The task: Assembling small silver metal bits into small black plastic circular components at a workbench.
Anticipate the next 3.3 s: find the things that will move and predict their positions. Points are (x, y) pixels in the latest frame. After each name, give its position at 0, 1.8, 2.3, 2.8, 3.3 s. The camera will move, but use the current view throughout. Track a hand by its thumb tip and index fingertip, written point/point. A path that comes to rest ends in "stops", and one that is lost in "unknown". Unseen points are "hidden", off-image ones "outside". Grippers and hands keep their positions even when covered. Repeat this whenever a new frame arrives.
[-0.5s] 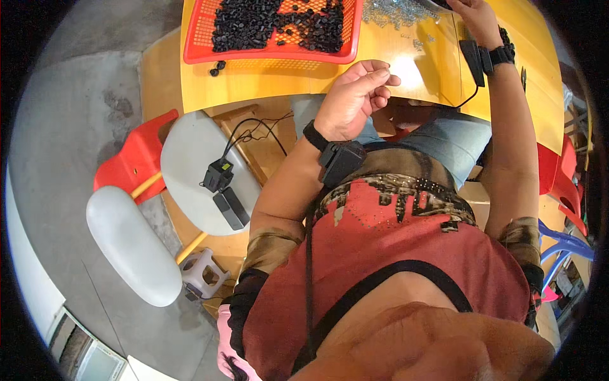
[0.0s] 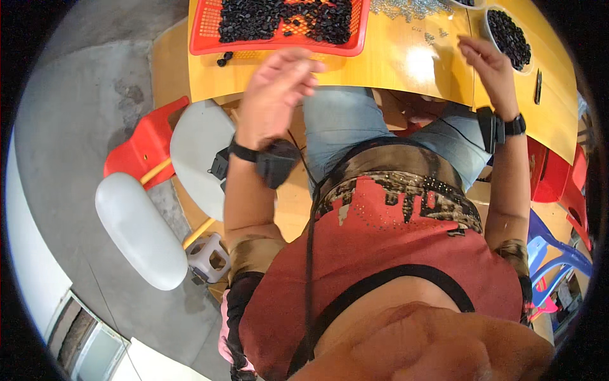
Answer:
left hand: (300, 64)/(307, 55) (275, 27)/(270, 14) (279, 22)/(276, 9) outside (329, 5)/outside
right hand: (462, 50)/(458, 39) (441, 85)/(433, 77) (439, 86)/(432, 78) (439, 87)/(432, 80) (434, 84)/(426, 78)

